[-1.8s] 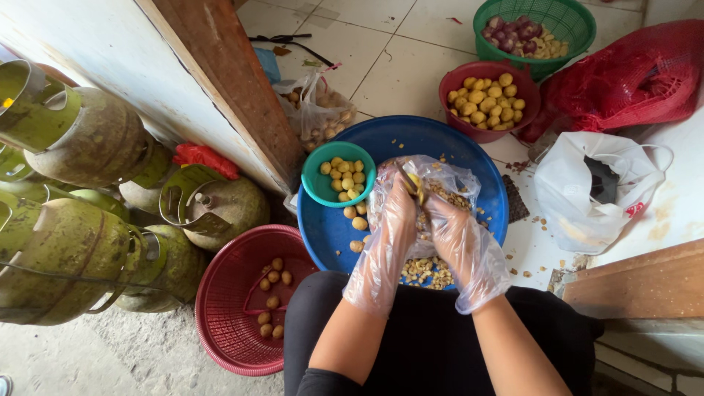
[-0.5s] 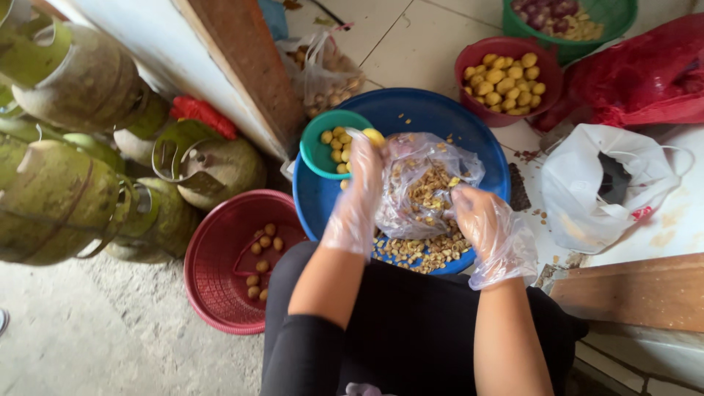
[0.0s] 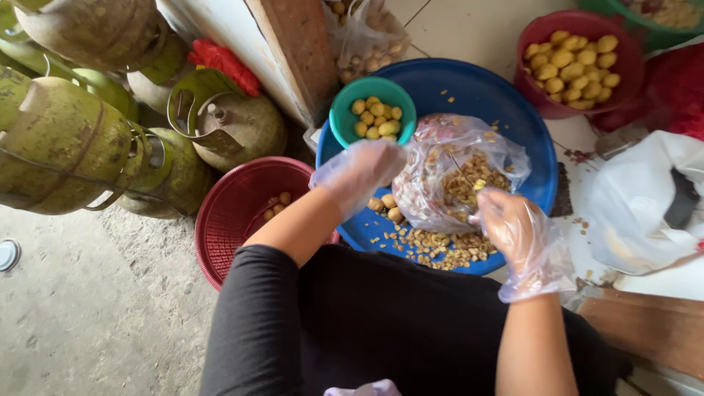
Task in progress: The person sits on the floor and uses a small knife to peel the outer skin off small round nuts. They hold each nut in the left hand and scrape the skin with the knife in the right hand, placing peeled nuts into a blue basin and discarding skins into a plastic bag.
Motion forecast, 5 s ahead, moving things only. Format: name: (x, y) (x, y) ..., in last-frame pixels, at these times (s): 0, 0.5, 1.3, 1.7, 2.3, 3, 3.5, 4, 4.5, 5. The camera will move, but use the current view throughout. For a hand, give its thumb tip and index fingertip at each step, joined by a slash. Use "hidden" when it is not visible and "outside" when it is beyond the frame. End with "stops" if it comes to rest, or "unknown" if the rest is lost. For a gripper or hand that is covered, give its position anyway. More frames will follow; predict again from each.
small knife: (463, 178) (463, 197) (467, 193) (488, 186) (433, 174) (448, 154) (442, 158) (464, 148) (477, 148) (458, 152)
round tan-skinned nut: hidden hidden hidden (391, 138) (441, 164) (449, 158) (457, 149) (463, 167) (467, 168) (457, 156)
left hand: (394, 162)/(390, 160) (385, 179)/(386, 172) (383, 171)/(383, 178) (380, 110)/(400, 137) (437, 151)/(450, 164) (440, 136)/(460, 148) (440, 134)/(458, 156) (449, 145)/(467, 150) (454, 147)/(469, 148) (445, 137)/(464, 142)
right hand: (482, 198)/(482, 195) (481, 213)/(483, 206) (484, 209)/(484, 204) (493, 194)/(487, 210) (455, 210)/(455, 186) (460, 189)/(463, 177) (460, 196)/(462, 167) (476, 189)/(477, 167) (482, 181)/(481, 162) (471, 192)/(472, 171)

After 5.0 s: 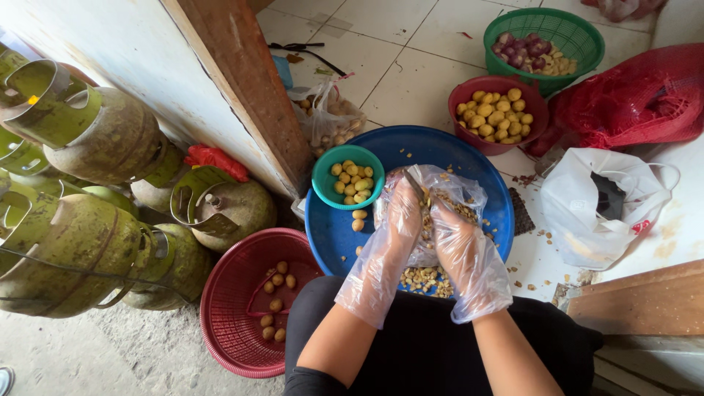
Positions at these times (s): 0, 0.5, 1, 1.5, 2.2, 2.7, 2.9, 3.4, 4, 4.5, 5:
right hand: (434, 215)/(430, 199) (436, 228)/(433, 212) (438, 213)/(434, 211) (440, 224)/(432, 206) (434, 219)/(432, 213) (431, 222)/(427, 211) (431, 227)/(426, 211) (440, 221)/(429, 210) (428, 220)/(422, 200) (429, 224)/(430, 220) (439, 221)/(437, 211)

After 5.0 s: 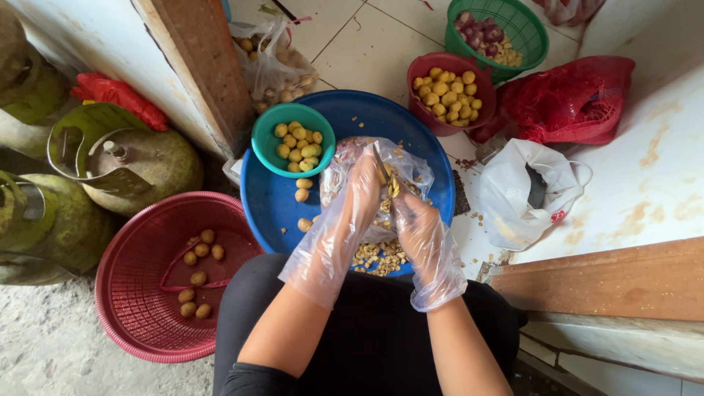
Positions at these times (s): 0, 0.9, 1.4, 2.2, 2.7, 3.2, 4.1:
left hand: (366, 150)/(384, 163) (380, 156)/(389, 164) (378, 150)/(387, 147) (376, 149)/(392, 157) (371, 150)/(390, 157) (368, 150)/(387, 163) (378, 160)/(386, 167)
right hand: (394, 200)/(392, 189) (397, 193)/(395, 172) (398, 195)/(401, 176) (399, 197)/(401, 176) (403, 197)/(401, 179) (394, 200)/(396, 174) (394, 211)/(399, 182)

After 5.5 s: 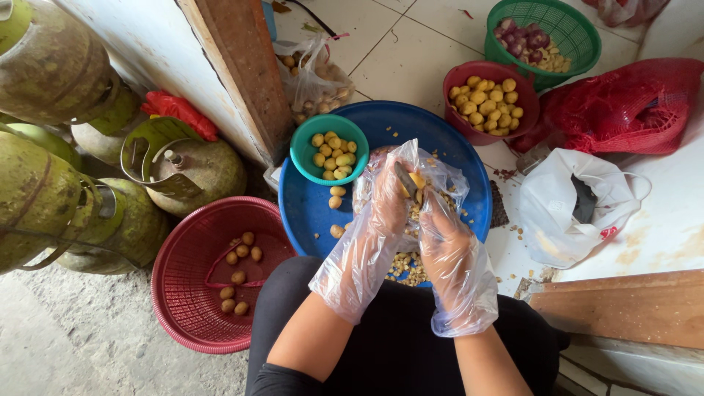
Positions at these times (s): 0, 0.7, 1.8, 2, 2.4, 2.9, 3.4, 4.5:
small knife: (406, 181) (415, 182) (435, 175) (423, 179) (442, 169) (427, 173) (402, 175) (414, 169)
round tan-skinned nut: (415, 180) (417, 182) (426, 190) (418, 184) (431, 201) (420, 184) (409, 177) (411, 183)
left hand: (396, 167)/(412, 172) (402, 163)/(419, 172) (410, 171)/(426, 180) (403, 168)/(422, 173) (418, 171)/(433, 187) (403, 167)/(430, 184) (407, 172)/(414, 175) (402, 169)/(416, 176)
right hand: (419, 215)/(424, 185) (426, 214)/(427, 186) (440, 203)/(431, 188) (431, 208)/(432, 187) (443, 200)/(431, 189) (433, 205)/(431, 197) (419, 211)/(420, 183) (422, 202)/(421, 190)

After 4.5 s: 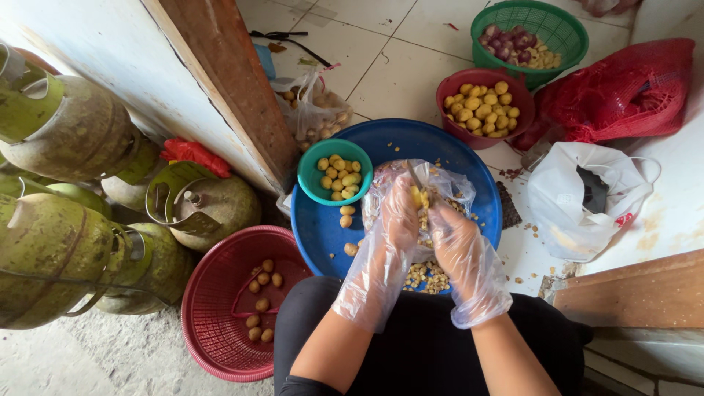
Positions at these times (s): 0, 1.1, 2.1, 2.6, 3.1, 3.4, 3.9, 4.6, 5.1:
small knife: (417, 181) (410, 186) (426, 189) (427, 187) (402, 190) (401, 188) (430, 184) (402, 189) (402, 188)
round tan-skinned nut: (417, 195) (409, 192) (414, 194) (409, 187) (407, 182) (408, 184) (424, 197) (407, 187) (404, 187)
left hand: (406, 182)/(421, 188) (406, 174)/(413, 179) (397, 176)/(416, 179) (391, 164)/(417, 178) (390, 170)/(416, 180) (395, 175)/(412, 181) (413, 184)/(430, 194) (393, 175)/(411, 181) (398, 175)/(408, 172)
right hand: (429, 211)/(427, 200) (425, 217)/(421, 210) (429, 212)/(422, 228) (436, 209)/(431, 210) (422, 220)/(419, 199) (424, 215)/(418, 197) (440, 196)/(423, 194) (424, 223)/(419, 197) (420, 221)/(417, 204)

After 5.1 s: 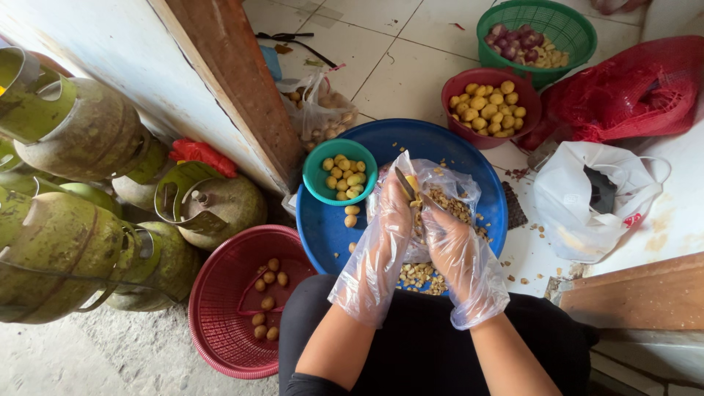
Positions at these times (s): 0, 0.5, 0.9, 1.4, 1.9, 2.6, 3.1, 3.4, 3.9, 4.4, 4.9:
small knife: (407, 186) (422, 180) (411, 186) (407, 186) (414, 185) (402, 187) (407, 188) (408, 188) (408, 191) (414, 188) (415, 191)
left hand: (403, 174)/(414, 170) (399, 173)/(420, 171) (404, 175)/(418, 181) (382, 173)/(402, 175) (383, 173)/(413, 178) (390, 172)/(413, 171) (386, 165)/(416, 177) (392, 172)/(417, 177) (388, 177)/(407, 175) (390, 172)/(413, 189) (395, 180)/(409, 182)
right hand: (425, 219)/(422, 202) (434, 211)/(434, 211) (429, 217)/(429, 191) (423, 220)/(421, 199) (427, 213)/(420, 203) (422, 222)/(421, 192) (430, 224)/(426, 205) (427, 218)/(424, 199) stops

